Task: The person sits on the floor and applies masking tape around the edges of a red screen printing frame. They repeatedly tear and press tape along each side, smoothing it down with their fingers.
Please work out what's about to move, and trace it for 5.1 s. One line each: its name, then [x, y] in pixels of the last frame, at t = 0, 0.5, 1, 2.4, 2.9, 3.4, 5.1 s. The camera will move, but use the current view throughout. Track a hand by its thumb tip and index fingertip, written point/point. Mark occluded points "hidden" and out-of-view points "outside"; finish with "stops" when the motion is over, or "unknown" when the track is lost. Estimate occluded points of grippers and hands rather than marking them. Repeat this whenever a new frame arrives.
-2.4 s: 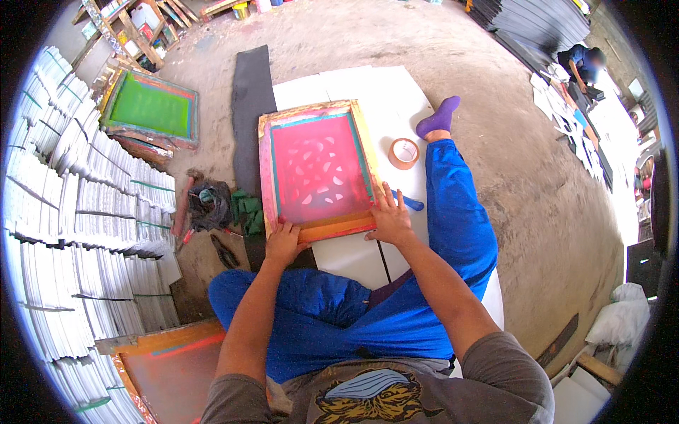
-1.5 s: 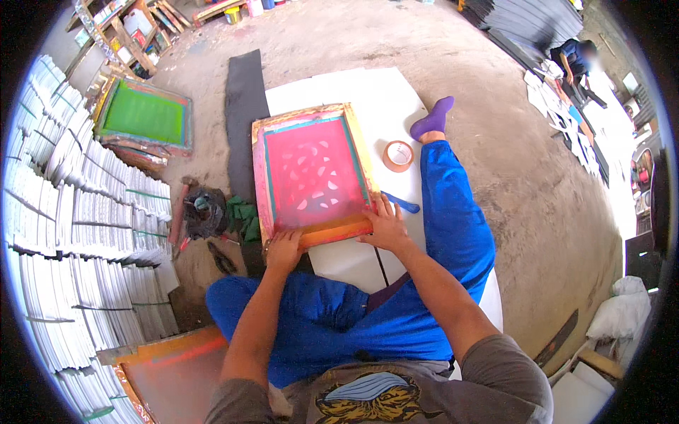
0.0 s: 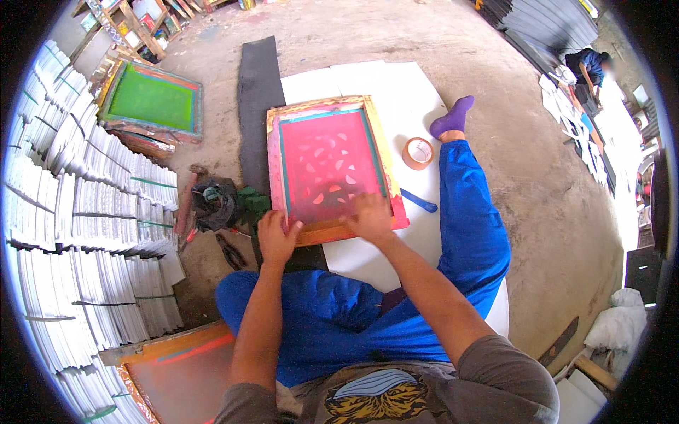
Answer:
red screen printing frame: [331, 167] [330, 169] [309, 82] [329, 142] [337, 175] stops
left hand: [301, 226]/[287, 213] [287, 220]/[270, 210] [246, 197]/[217, 185] [271, 219]/[260, 200] [287, 226]/[280, 214] [288, 225]/[280, 213] [298, 231]/[278, 213]
right hand: [341, 223]/[355, 197] [385, 199]/[396, 186] [407, 155]/[434, 136] [406, 186]/[420, 171] [385, 204]/[395, 187] [302, 264]/[306, 240] [335, 223]/[337, 204]

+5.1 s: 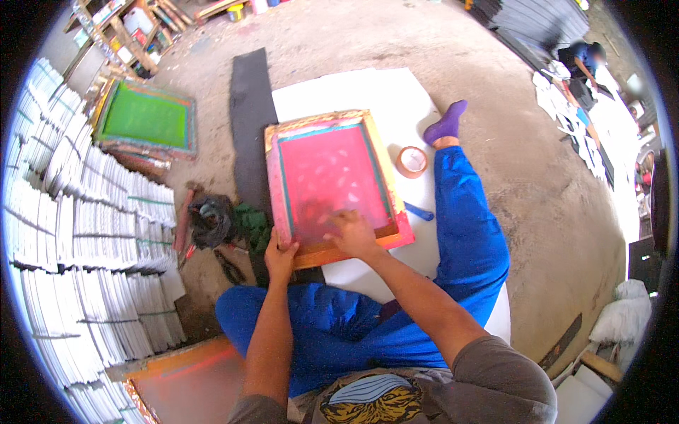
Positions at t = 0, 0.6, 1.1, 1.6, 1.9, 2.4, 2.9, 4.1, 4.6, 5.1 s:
roll of brown tape: [412, 161] [412, 161] [412, 161] [409, 143] [412, 137] [417, 136] [413, 137] [382, 212] [375, 251] [377, 259]
blue utility knife: [419, 212] [415, 196] [412, 183] [413, 149] [418, 147] [420, 147] [418, 145] [409, 224] [397, 251] [399, 256]
left hand: [295, 245]/[274, 227] [286, 249]/[271, 231] [277, 249]/[265, 231] [275, 252]/[260, 236] [262, 243]/[252, 221] [263, 205]/[261, 183] [304, 244]/[290, 251] [308, 222]/[300, 210] [349, 241]/[357, 224] [350, 249]/[358, 239]
right hand: [331, 235]/[332, 217] [404, 188]/[413, 178] [401, 194]/[413, 181] [404, 159]/[412, 151] [410, 155]/[417, 144] [417, 158]/[420, 147] [415, 154]/[419, 144] [393, 225]/[392, 214] [380, 256]/[377, 243] [378, 260]/[374, 253]

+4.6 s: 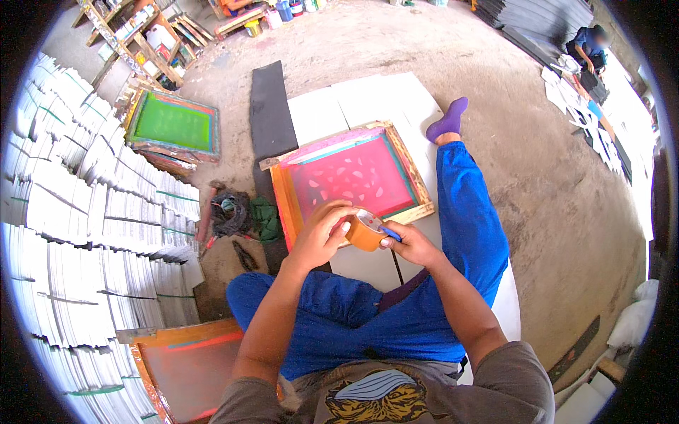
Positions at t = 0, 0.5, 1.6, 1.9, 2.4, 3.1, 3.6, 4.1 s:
roll of brown tape: [366, 230] [365, 237] [364, 238] [362, 243] [367, 256] [356, 259] [366, 256] [367, 256]
blue utility knife: [389, 233] [393, 237] [388, 236] [383, 240] [396, 238] [422, 257] stops
left hand: [346, 224]/[354, 210] [348, 232]/[356, 223] [347, 237]/[340, 232] [349, 244]/[340, 241] [347, 252]/[343, 255] [338, 245]/[340, 249] [329, 239]/[338, 248] [345, 245]/[353, 246]
right hand: [380, 243]/[378, 232] [377, 246]/[375, 241] [374, 248]/[372, 235] [375, 248]/[377, 243] [394, 248]/[401, 236] [358, 272]/[363, 249] [366, 267]/[366, 245] [367, 268]/[365, 244]

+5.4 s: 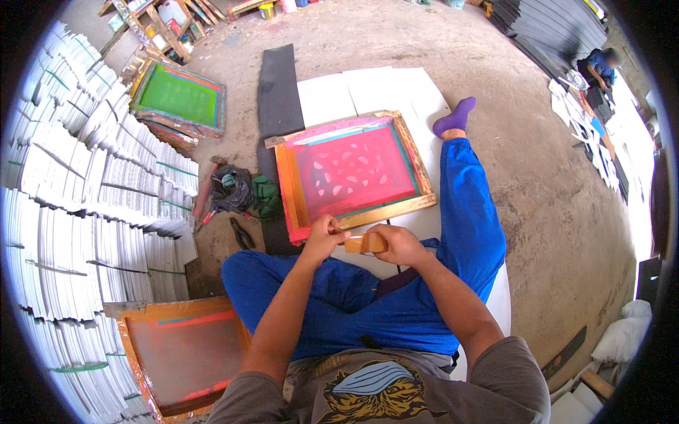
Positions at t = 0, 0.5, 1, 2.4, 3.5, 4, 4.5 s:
roll of brown tape: [373, 243] [377, 245] [376, 245] [408, 226] [401, 197] [411, 186] [441, 193]
left hand: [348, 234]/[335, 228] [348, 230]/[336, 224] [333, 216]/[328, 215] [323, 222]/[317, 226] [302, 210]/[301, 210] [291, 206]/[289, 209] [290, 211]/[290, 215]
right hand: [379, 252]/[372, 231] [369, 242]/[371, 234] [370, 236]/[373, 233] [410, 221]/[412, 205] [395, 211]/[402, 186] [407, 203]/[410, 172] [436, 209]/[440, 184]

